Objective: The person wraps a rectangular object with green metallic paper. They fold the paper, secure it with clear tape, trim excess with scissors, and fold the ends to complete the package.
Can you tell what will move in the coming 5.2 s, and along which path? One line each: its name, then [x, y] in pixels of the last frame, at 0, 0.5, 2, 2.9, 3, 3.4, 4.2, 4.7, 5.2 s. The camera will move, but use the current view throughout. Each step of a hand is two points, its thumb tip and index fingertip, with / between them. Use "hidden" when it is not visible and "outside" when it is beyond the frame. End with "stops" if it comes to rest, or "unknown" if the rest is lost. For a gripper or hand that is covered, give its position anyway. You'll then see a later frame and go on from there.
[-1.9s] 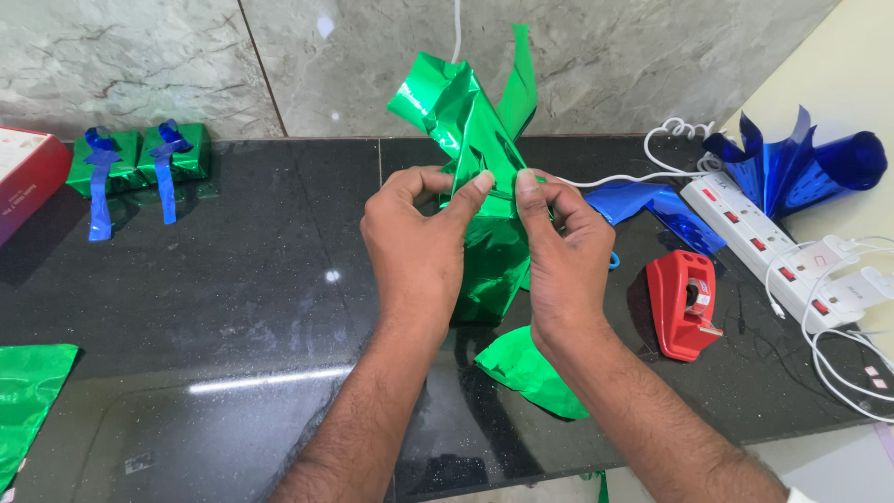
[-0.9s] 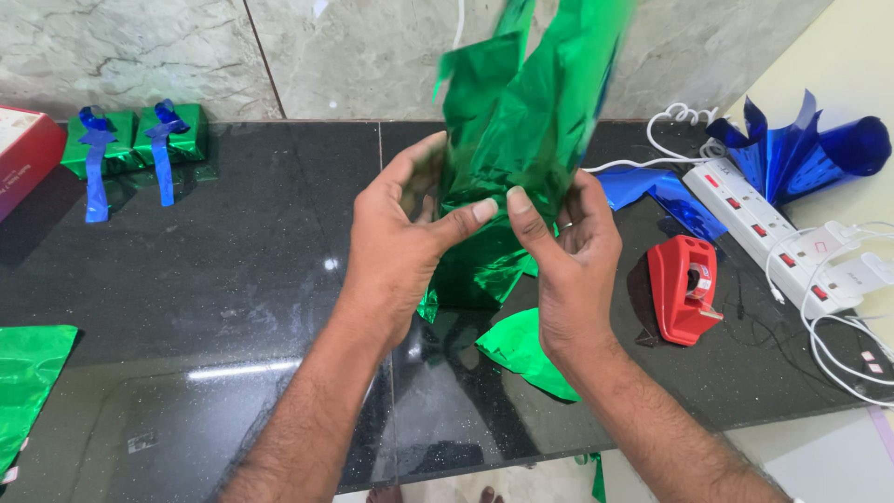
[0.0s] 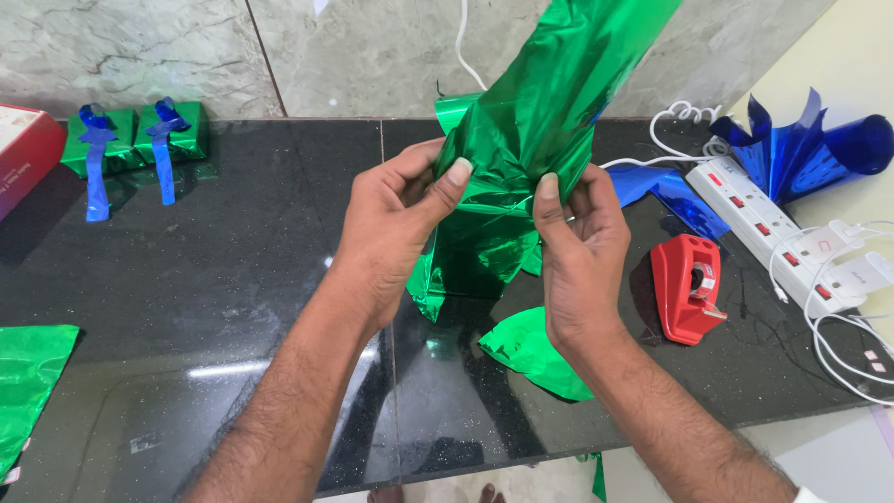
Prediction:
left hand: [469, 172]/[477, 148] [476, 188]/[483, 172] [473, 176]/[459, 123] [470, 184]/[463, 116] [468, 180]/[463, 125] [470, 178]/[489, 175] [481, 185]/[481, 110] [483, 180]/[463, 123] [473, 183]/[466, 149]
right hand: [547, 185]/[550, 164] [522, 208]/[541, 170] [526, 193]/[514, 183] [517, 190]/[527, 158] [516, 192]/[521, 164] [519, 200]/[549, 140] [503, 208]/[548, 159] [509, 199]/[515, 169] [524, 187]/[543, 152]

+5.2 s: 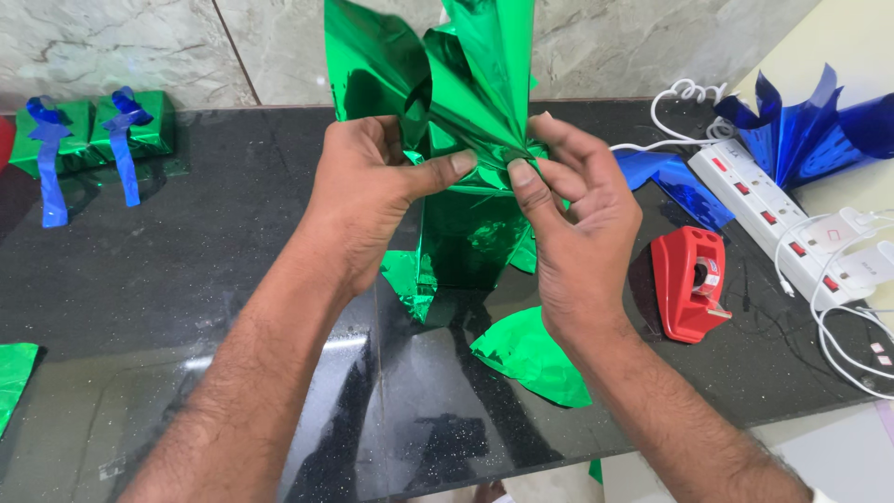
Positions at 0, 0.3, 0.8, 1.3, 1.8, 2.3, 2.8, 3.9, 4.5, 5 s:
left hand: [461, 171]/[453, 133] [410, 120]/[427, 112] [443, 78]/[461, 84] [457, 76]/[467, 89] [432, 87]/[452, 93] [325, 56]/[403, 58] [437, 164]/[432, 131] [440, 191]/[443, 152] [456, 181]/[437, 164] [457, 181]/[439, 150]
right hand: [517, 175]/[538, 136] [515, 180]/[520, 155] [513, 180]/[516, 157] [513, 173]/[516, 148] [510, 169]/[507, 140] [497, 149]/[528, 90] [509, 134]/[525, 77] [572, 51]/[536, 72] [576, 153]/[528, 159] [508, 168]/[504, 144]

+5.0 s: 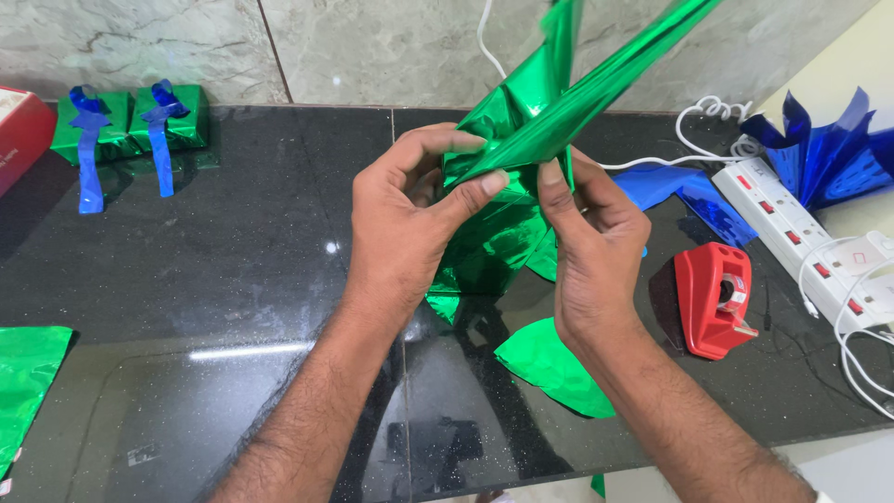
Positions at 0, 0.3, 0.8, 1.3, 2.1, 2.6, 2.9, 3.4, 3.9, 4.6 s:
box in green metallic wrapping paper: [500, 210] [500, 207] [497, 206] [492, 213] [496, 209] [494, 209] [493, 210] [497, 203] [506, 192] [475, 226]
left hand: [500, 184]/[482, 152] [495, 175]/[487, 156] [498, 173]/[477, 101] [488, 188]/[511, 147] [478, 185]/[485, 95] [472, 182]/[498, 126] [475, 186]/[498, 125] [509, 175]/[504, 137] [508, 160]/[497, 107] [448, 181]/[419, 157]
right hand: [551, 173]/[545, 149] [551, 162]/[527, 156] [527, 162]/[562, 106] [524, 178]/[526, 136] [528, 179]/[511, 138] [526, 194]/[512, 156] [514, 215]/[505, 170] [503, 214]/[506, 178] [513, 255]/[527, 153] [511, 149]/[502, 173]

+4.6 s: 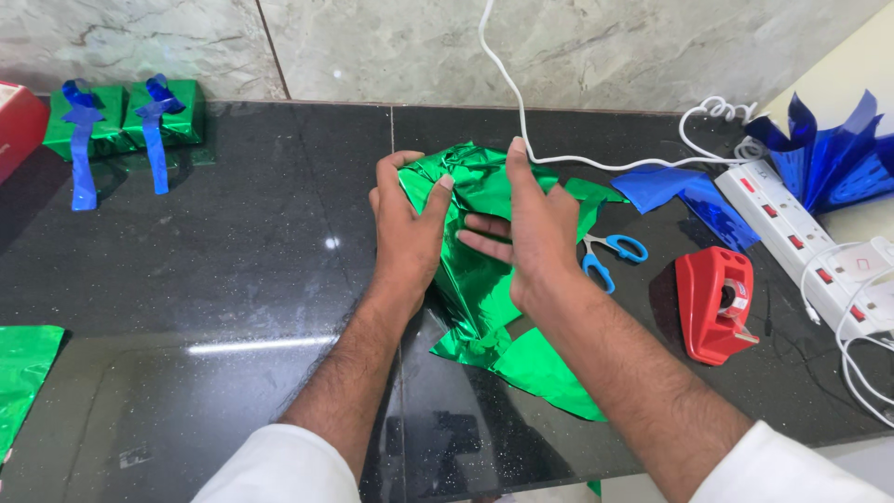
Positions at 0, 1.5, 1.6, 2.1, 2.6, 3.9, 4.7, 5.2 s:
box in green metallic wrapping paper: [475, 231] [498, 196] [495, 186] [440, 224] [492, 246] [502, 258] [493, 298] [482, 294]
left hand: [448, 184]/[418, 160] [451, 112]/[430, 87] [457, 124]/[451, 110] [391, 121]/[384, 116] [500, 168]/[441, 119] [481, 157]/[363, 3] [453, 217]/[469, 199] [453, 217]/[458, 205]
right hand: [513, 153]/[503, 176] [481, 179]/[561, 131] [470, 185]/[550, 143] [527, 163]/[534, 126] [537, 148]/[532, 133] [540, 172]/[524, 148] [527, 223]/[506, 194] [488, 255]/[515, 205]

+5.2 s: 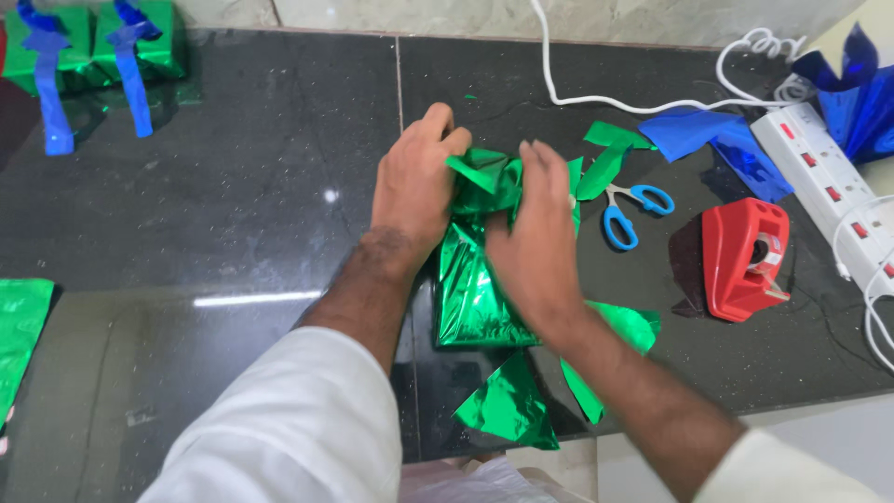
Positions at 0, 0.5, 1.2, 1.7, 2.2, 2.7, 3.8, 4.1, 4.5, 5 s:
box in green metallic wrapping paper: [486, 251] [475, 228] [473, 217] [476, 215] [477, 211] [478, 214] [474, 214] [481, 218] [474, 214] [483, 212]
left hand: [456, 167]/[461, 153] [434, 166]/[455, 148] [450, 210]/[475, 164] [470, 224]/[480, 191] [441, 184]/[430, 161] [428, 202]/[430, 195] [451, 185]/[458, 200] [471, 159]/[459, 119] [483, 249]/[485, 173] [496, 310]/[480, 175]
right hand: [493, 210]/[525, 154] [443, 222]/[495, 197] [465, 230]/[488, 155] [489, 202]/[487, 192] [481, 188]/[487, 180] [481, 189]/[487, 179] [468, 194]/[467, 192] [472, 198]/[472, 193] [499, 192]/[486, 208] [502, 198]/[500, 208]

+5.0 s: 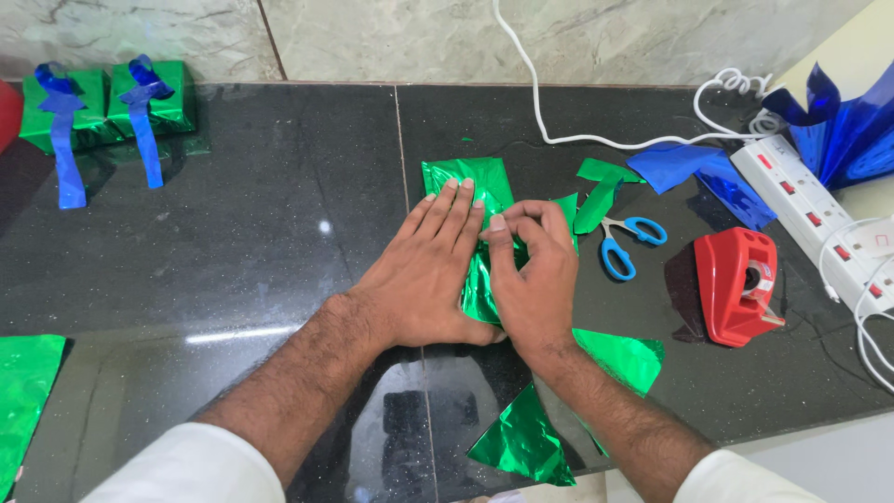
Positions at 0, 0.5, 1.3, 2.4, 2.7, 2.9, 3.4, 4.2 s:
box in green metallic wrapping paper: [478, 238] [483, 230] [473, 231] [461, 203] [456, 209] [458, 207] [472, 207] [473, 204]
red tape dispenser: [738, 286] [738, 286] [738, 286] [738, 286] [738, 286] [738, 286] [715, 257] [716, 253]
left hand: [494, 333]/[473, 202] [487, 322]/[471, 208] [482, 312]/[462, 184] [465, 290]/[465, 177] [464, 288]/[461, 175] [469, 288]/[463, 175] [485, 289]/[475, 176] [487, 286]/[477, 174]
right hand: [495, 224]/[494, 234] [456, 194]/[452, 165] [470, 250]/[467, 212] [745, 271]/[751, 272] [737, 275]/[740, 272] [742, 265]/[738, 266] [736, 252]/[736, 249] [736, 291]/[744, 294]

